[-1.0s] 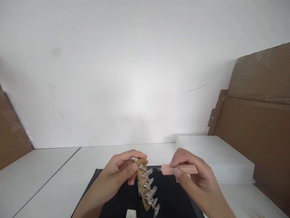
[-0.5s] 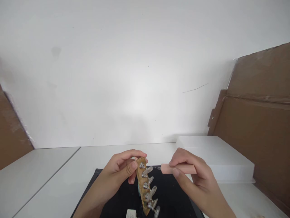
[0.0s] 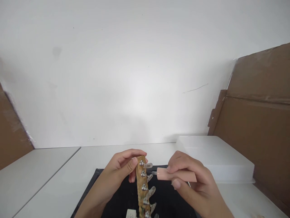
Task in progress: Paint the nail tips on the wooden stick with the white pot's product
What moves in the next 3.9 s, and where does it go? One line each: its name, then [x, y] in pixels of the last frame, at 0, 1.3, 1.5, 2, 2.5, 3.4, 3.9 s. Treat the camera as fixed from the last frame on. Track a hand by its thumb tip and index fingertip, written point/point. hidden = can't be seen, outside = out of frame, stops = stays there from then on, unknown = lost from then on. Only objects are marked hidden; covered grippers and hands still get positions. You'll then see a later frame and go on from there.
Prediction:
wooden stick with clear nail tips: [144, 189] [145, 190] [146, 190] [147, 187] [147, 192] [144, 213] outside
nail polish brush with pink handle: [173, 175] [184, 176] [181, 173] [181, 165] [190, 174] [177, 183] [171, 197]
left hand: [140, 155]/[147, 156] [140, 156]/[148, 158] [141, 156]/[148, 156] [139, 153]/[146, 154] [139, 153]/[146, 154] [136, 178]/[140, 176] [141, 208]/[149, 209]
right hand: [170, 177]/[170, 177] [176, 172]/[180, 178] [178, 166]/[178, 175] [180, 164]/[173, 165] [179, 170]/[184, 181] [179, 168]/[178, 180] [170, 181]/[169, 195]

